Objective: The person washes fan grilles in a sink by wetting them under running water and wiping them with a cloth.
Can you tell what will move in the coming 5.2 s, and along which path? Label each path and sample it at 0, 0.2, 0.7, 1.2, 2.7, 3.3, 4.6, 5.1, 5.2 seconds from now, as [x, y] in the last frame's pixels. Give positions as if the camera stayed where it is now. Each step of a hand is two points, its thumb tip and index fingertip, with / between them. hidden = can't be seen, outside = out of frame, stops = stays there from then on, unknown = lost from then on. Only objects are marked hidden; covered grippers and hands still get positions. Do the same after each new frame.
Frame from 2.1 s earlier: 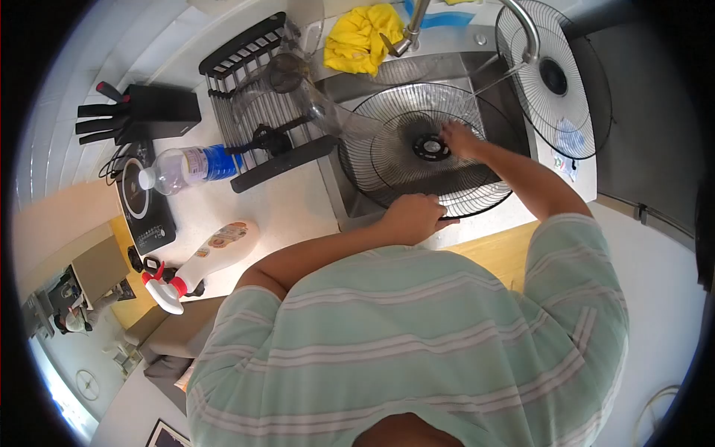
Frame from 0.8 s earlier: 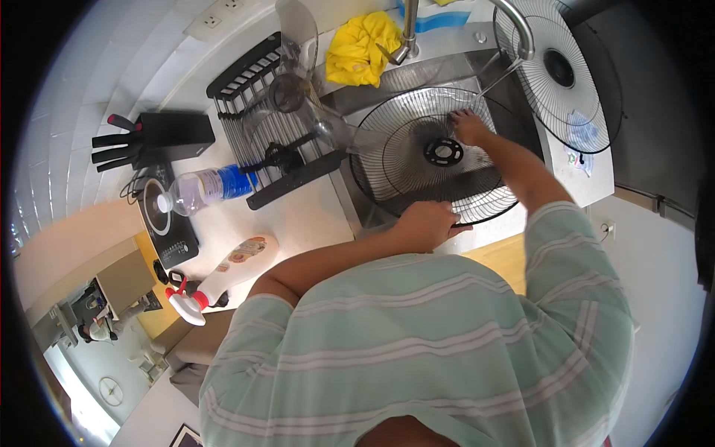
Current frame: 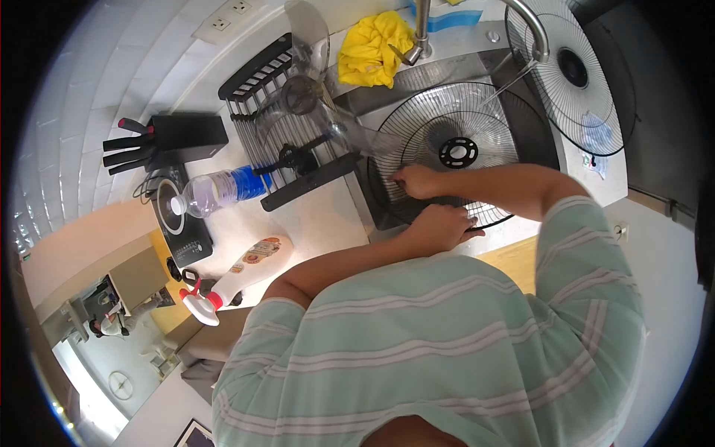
black wire fan grille with open ring hub: [455, 154] [455, 155] [458, 157] [460, 160] [459, 162] [476, 199] [592, 146] [597, 122] [593, 120]
small gray cloth: [399, 180] [406, 164] [424, 124] [503, 80] [575, 172] stops
left hand: [476, 238]/[468, 225] [477, 238]/[468, 227] [473, 239]/[465, 224] [482, 100]/[490, 108] [456, 123]/[448, 122] [511, 156]/[484, 125] [548, 121]/[535, 71] [566, 81]/[540, 32] [577, 103]/[563, 52]
right hand: [406, 187]/[394, 182] [458, 207]/[441, 204] [420, 121]/[422, 124] [496, 48]/[496, 68] [538, 169]/[535, 170] [566, 211]/[567, 184] [621, 245]/[622, 227] [602, 222]/[602, 205] [595, 218]/[596, 202]

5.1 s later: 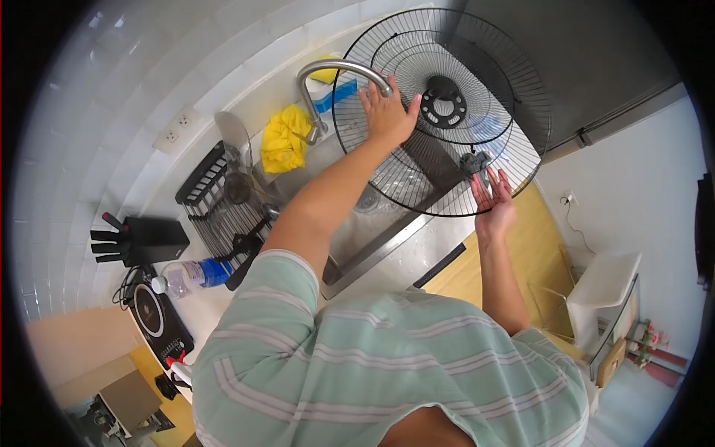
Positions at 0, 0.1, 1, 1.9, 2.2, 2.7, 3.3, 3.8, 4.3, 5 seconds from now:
black wire fan grille with open ring hub: [442, 110] [440, 110] [414, 131] [469, 112] [471, 110] [440, 167] [399, 184] [390, 185] [409, 196] [395, 192]
left hand: [419, 98]/[388, 73] [433, 109]/[408, 78] [442, 127]/[433, 92] [421, 165]/[395, 125] [407, 160]/[392, 119] [356, 138]/[367, 138] [309, 220]/[318, 197] [301, 219]/[309, 196] [333, 221]/[338, 202] [322, 203]/[337, 203]
right hand: [503, 183]/[499, 171] [496, 184]/[493, 172] [483, 191]/[475, 179] [521, 186]/[516, 177] [521, 185]/[516, 175] [522, 190]/[510, 183] [478, 116]/[480, 97] [329, 147]/[326, 139] [293, 142]/[297, 143] [484, 268]/[489, 222]

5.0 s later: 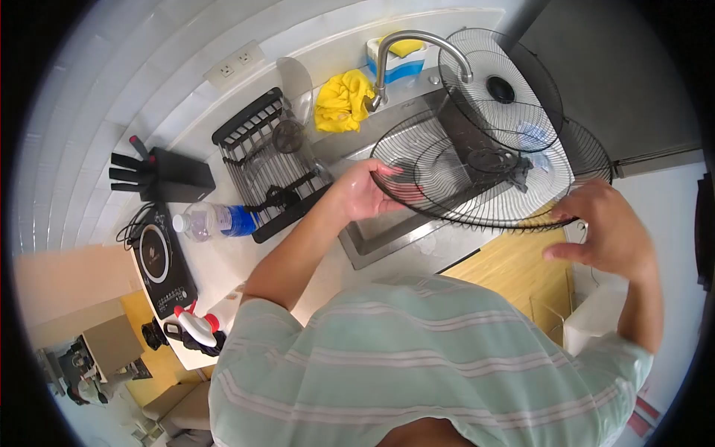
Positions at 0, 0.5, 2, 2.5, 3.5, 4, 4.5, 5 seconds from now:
black wire fan grille with open ring hub: [492, 168] [509, 137] [325, 124] [317, 135] [277, 181] [279, 182] [282, 190] [282, 190]
black wire fan grille with solid center cap: [500, 91] [500, 91] [500, 91] [500, 91] [500, 91] [500, 91] [517, 130] [476, 187]
left hand: [388, 167]/[402, 171] [364, 135]/[378, 139] [229, 179]/[244, 171] [240, 202]/[214, 204] [343, 167]/[288, 140] [342, 150]/[296, 125] [402, 171]/[394, 143] [487, 275]/[499, 235]
right hand: [554, 253]/[562, 215] [646, 132]/[632, 149] [430, 65]/[412, 72] [419, 82]/[409, 89] [345, 134]/[334, 138] [500, 132]/[491, 137] [565, 184]/[556, 186] [553, 200]/[543, 205]

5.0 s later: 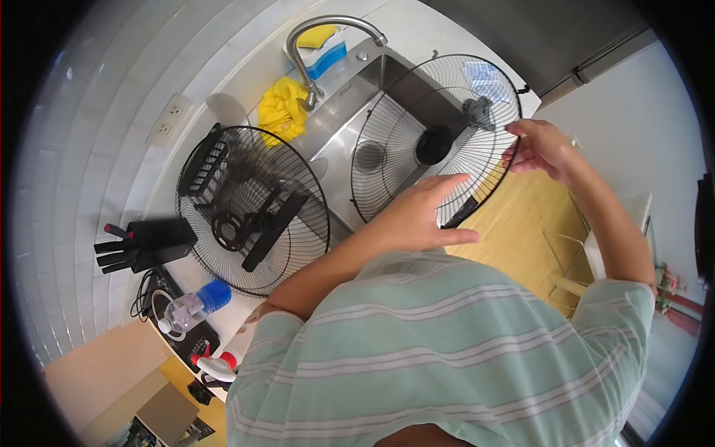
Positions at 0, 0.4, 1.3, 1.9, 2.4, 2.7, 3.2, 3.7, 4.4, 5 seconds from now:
black wire fan grille with solid center cap: [435, 143] [405, 129] [387, 132] [360, 124] [359, 126] [351, 134] [346, 138] [353, 133] [358, 131] [362, 133]
small gray cloth: [478, 113] [471, 108] [433, 113] [375, 115] [379, 111] [364, 70] [371, 83] [372, 93] [364, 67] [353, 70]
left hand: [468, 228]/[467, 182] [439, 154]/[438, 149] [360, 135]/[379, 145] [342, 120]/[308, 95] [347, 126]/[303, 100] [290, 94]/[281, 90] [294, 101]/[291, 105] [310, 69]/[305, 77] [340, 84]/[315, 78] [330, 94]/[316, 90]
right hand: [514, 125]/[507, 135] [478, 84]/[475, 101] [440, 88]/[433, 93] [380, 113]/[379, 108] [384, 110]/[384, 105] [376, 74]/[376, 67] [379, 80]/[379, 76] [376, 85]/[378, 72] [373, 73]/[375, 54] [367, 71]/[369, 56]

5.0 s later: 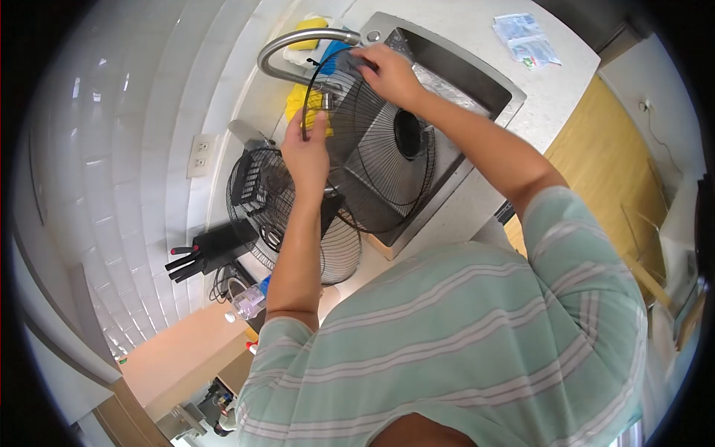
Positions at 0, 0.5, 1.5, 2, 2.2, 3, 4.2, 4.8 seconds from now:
small gray cloth: [352, 66] [340, 61] [372, 56] [372, 49] [376, 73] [375, 95] [339, 64] [370, 57]
left hand: [318, 114]/[310, 109] [316, 157]/[316, 145] [309, 86]/[303, 95] [305, 90]/[300, 98] [304, 91]/[299, 99] [313, 78]/[308, 95] [306, 129]/[318, 132] [307, 142]/[319, 141]
right hand: [361, 68]/[356, 52] [349, 62]/[346, 49] [383, 63]/[375, 51] [378, 55]/[374, 44] [382, 82]/[377, 62] [381, 109]/[383, 96] [354, 81]/[343, 63] [375, 79]/[375, 52]

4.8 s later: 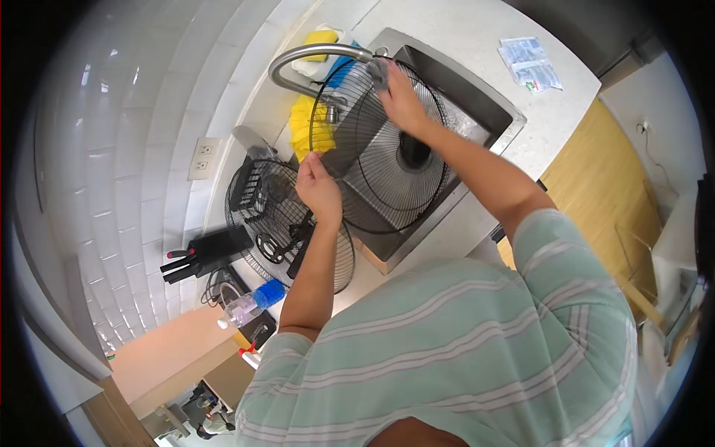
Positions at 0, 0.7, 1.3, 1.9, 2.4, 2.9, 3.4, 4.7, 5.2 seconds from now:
black wire fan grille with solid center cap: [383, 145] [379, 145] [390, 142] [373, 152] [368, 145] [363, 131] [366, 131] [367, 135] [374, 133]
small gray cloth: [378, 74] [407, 110] [454, 103] [399, 108] [399, 55] [403, 110] [391, 83] [414, 103] [411, 70]
left hand: [311, 155]/[322, 155] [314, 147]/[294, 136] [380, 65]/[348, 74] [334, 96]/[331, 100] [301, 90]/[317, 92] [315, 107]/[311, 126] [328, 120]/[311, 132] [328, 131]/[306, 125] [310, 88]/[315, 107]
right hand: [381, 97]/[383, 69] [416, 130]/[408, 109] [454, 112]/[450, 99] [402, 120]/[402, 103] [399, 47]/[394, 37] [407, 119]/[406, 107] [386, 110]/[389, 100] [404, 105]/[407, 102] [405, 64]/[405, 69]

